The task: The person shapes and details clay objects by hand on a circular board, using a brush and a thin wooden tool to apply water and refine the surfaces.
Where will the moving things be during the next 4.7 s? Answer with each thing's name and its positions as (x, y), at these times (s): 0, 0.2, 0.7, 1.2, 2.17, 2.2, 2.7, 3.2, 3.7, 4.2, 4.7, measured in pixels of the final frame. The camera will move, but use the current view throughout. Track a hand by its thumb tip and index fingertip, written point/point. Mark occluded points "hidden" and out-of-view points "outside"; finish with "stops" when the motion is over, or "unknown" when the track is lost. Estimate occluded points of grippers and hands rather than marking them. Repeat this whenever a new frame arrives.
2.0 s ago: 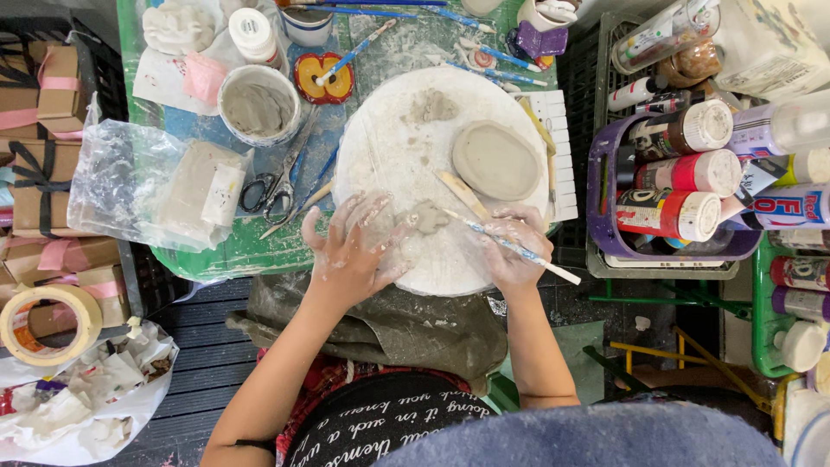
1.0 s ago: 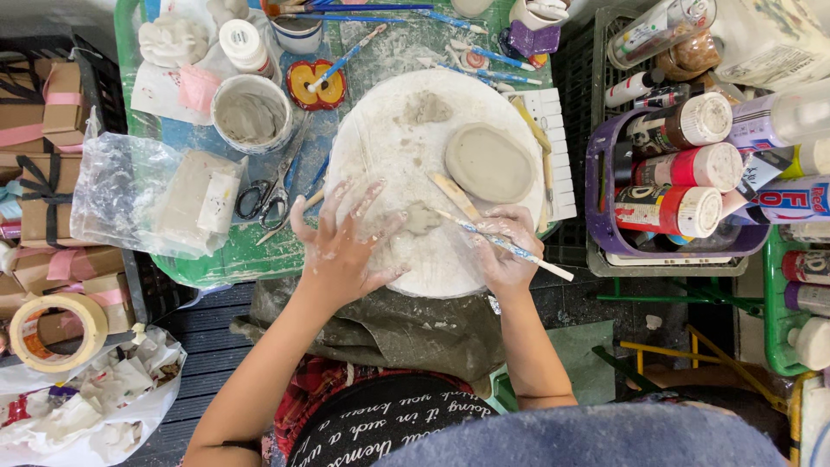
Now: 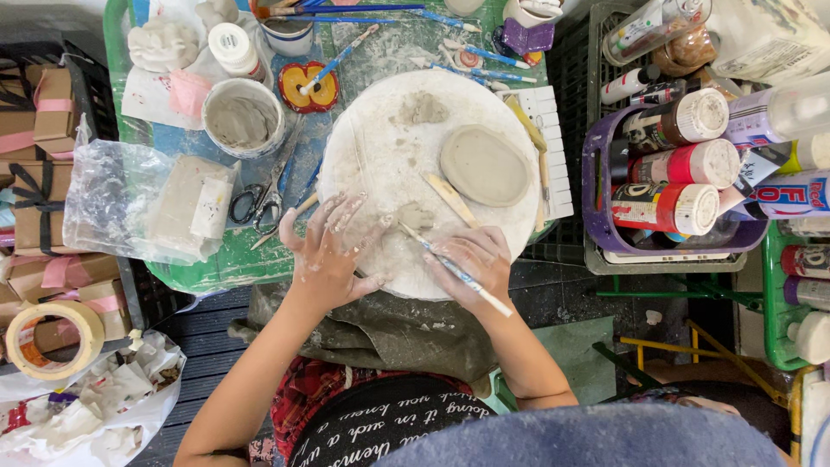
clay-coated white and blue brush: (456, 270) (457, 275) (453, 277) (462, 274) (443, 281) (443, 281) (448, 278) (458, 275) (462, 271) (452, 278) (454, 287)
right hand: (427, 257)/(437, 248) (427, 258)/(435, 251) (425, 260)/(434, 256) (429, 254)/(438, 249) (433, 267)/(426, 247) (434, 270)/(424, 248) (433, 261)/(430, 246) (442, 258)/(436, 246) (442, 256)/(439, 245) (438, 265)/(428, 251) (443, 282)/(438, 269)

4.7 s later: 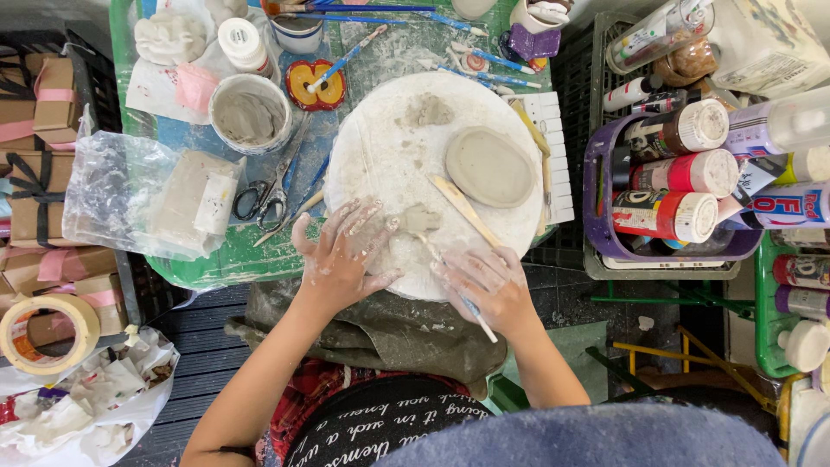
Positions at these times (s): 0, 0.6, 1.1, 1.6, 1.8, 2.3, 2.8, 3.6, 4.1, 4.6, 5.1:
clay-coated white and blue brush: (458, 287) (468, 280) (464, 277) (446, 282) (443, 290) (482, 275) (461, 184) (493, 206) (525, 226) stops
small rough lump of grey clay: (429, 109) (429, 109) (429, 109) (429, 109) (429, 109) (429, 109) (432, 111) (438, 112) (411, 101) (403, 185) (422, 169)
left hand: (403, 268)/(392, 223) (402, 266)/(391, 222) (403, 267)/(392, 222) (408, 269)/(397, 221) (409, 273)/(398, 220) (404, 256)/(395, 210) (420, 139)/(424, 94) (431, 132)/(432, 106) (405, 113)/(401, 94) (415, 199)/(402, 163) (437, 205)/(431, 166)
right hand: (447, 281)/(443, 269) (451, 266)/(453, 257) (450, 267)/(454, 256) (433, 272)/(441, 266) (431, 281)/(438, 276) (457, 249)/(463, 246) (449, 160)/(457, 150) (471, 179)/(481, 173) (513, 215)/(522, 211) (521, 206)/(525, 202) (516, 208)/(522, 206)

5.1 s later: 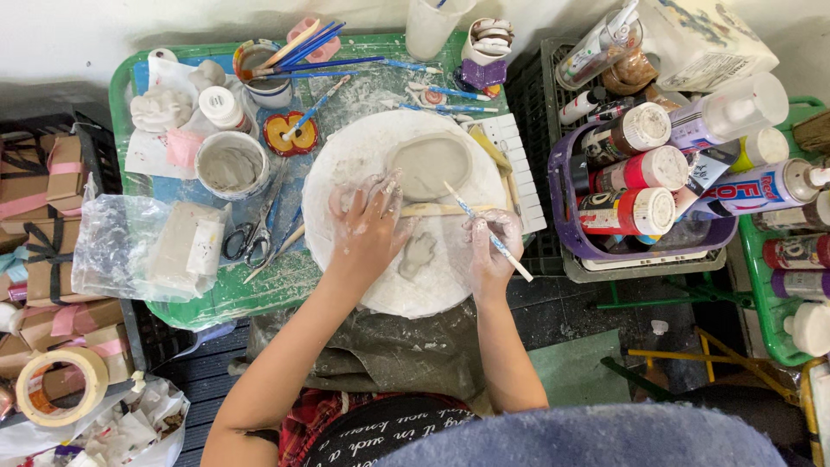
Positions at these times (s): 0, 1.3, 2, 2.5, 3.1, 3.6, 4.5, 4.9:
clay-coated white and blue brush: (488, 231) (498, 229) (485, 269) (478, 283) (432, 275) (404, 293) (398, 283) (380, 283)
thin blue paintbrush: (290, 227) (290, 227) (290, 227) (290, 227) (290, 227) (290, 227) (290, 227) (253, 235)
small rough lump of grey clay: (373, 195) hidden (367, 219) (350, 177) stops
left hand: (407, 227)/(396, 193) (406, 220)/(393, 147) (383, 269)/(378, 233) (350, 269)/(352, 242) (326, 263)/(324, 251) (362, 269)/(338, 231) (277, 250)/(265, 240) (259, 243)/(252, 245)
right hand: (478, 221)/(484, 218) (487, 221)/(491, 217) (485, 280)/(470, 251) (479, 276)/(461, 260) (440, 276)/(423, 260) (405, 291)/(393, 276) (408, 295)/(409, 270) (409, 290)/(409, 269)

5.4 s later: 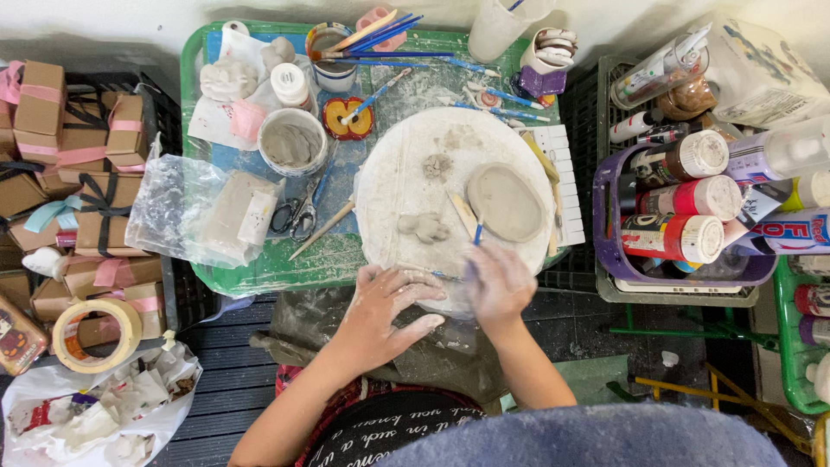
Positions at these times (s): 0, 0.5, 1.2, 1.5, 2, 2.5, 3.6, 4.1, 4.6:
thin blue paintbrush: (476, 246) (463, 275) (464, 286) (467, 295) (476, 278) (472, 284) (482, 305) (490, 289) (381, 189)
left hand: (432, 317)/(428, 296) (398, 253)/(396, 231) (397, 256)/(398, 232) (395, 254)/(395, 230) (396, 258)/(393, 231) (397, 259)/(395, 231) (395, 260)/(394, 233) (396, 261)/(395, 236) (322, 192)/(263, 156)
right hand: (467, 256)/(474, 243) (449, 261)/(450, 250) (450, 273)/(450, 264) (447, 284)/(446, 275) (456, 266)/(454, 258) (452, 269)/(451, 264) (467, 284)/(459, 274) (468, 270)/(466, 268) (377, 192)/(378, 183)

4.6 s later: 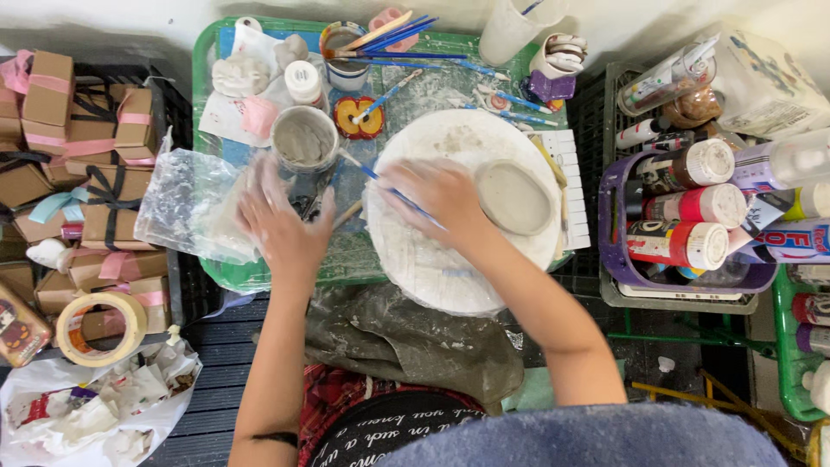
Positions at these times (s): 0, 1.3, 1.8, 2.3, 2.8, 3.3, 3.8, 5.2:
clay-coated white and blue brush: (467, 272) (467, 272) (499, 278) (399, 241) (424, 161) (410, 171) stops
thin blue paintbrush: (393, 192) (560, 189) (510, 267) (541, 290) (493, 304) (479, 306) (488, 303) (478, 319)
left hand: (332, 194)/(276, 156) (422, 282)/(422, 270) (422, 276)/(422, 263) (377, 233)/(373, 218) (390, 219)/(388, 179) (387, 236)/(381, 189) (389, 238)/(383, 189) (413, 257)/(378, 213)
right hand: (389, 195)/(390, 187) (541, 181)/(551, 186) (496, 277)/(501, 270) (522, 293)/(521, 291) (478, 300)/(490, 299) (463, 294)/(474, 294) (473, 291)/(479, 289) (466, 306)/(472, 302)

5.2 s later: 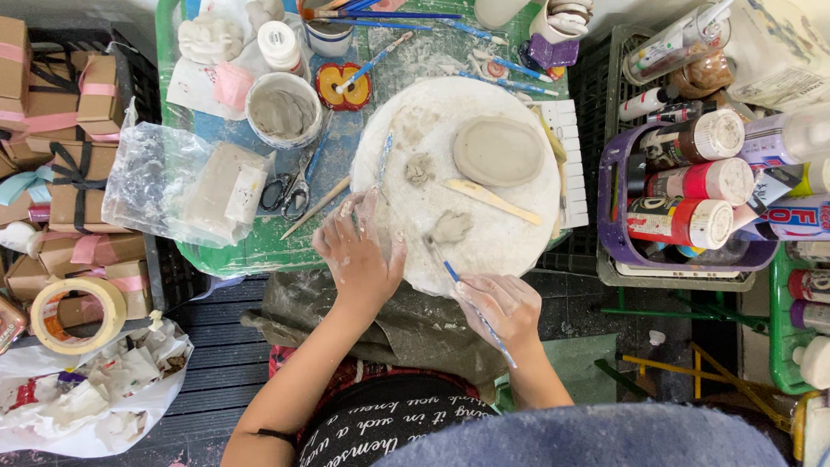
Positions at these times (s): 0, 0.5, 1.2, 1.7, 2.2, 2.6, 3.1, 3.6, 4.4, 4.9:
thin blue paintbrush: (472, 304) (506, 310) (573, 255) (596, 271) (565, 251) (555, 253) (567, 257) (581, 250) (544, 260) (551, 251)
left hand: (404, 240)/(365, 194) (404, 240)/(369, 196) (380, 208)/(362, 170) (379, 204)/(367, 163) (376, 200)/(362, 151) stops
right hand: (459, 290)/(465, 287) (484, 296)/(496, 296) (552, 242)/(554, 242) (586, 264)/(589, 261) (555, 238)/(559, 232) (544, 240)/(549, 232) (559, 243)/(562, 238) (573, 238)/(573, 232) (543, 243)/(544, 238) (545, 237)/(546, 231)

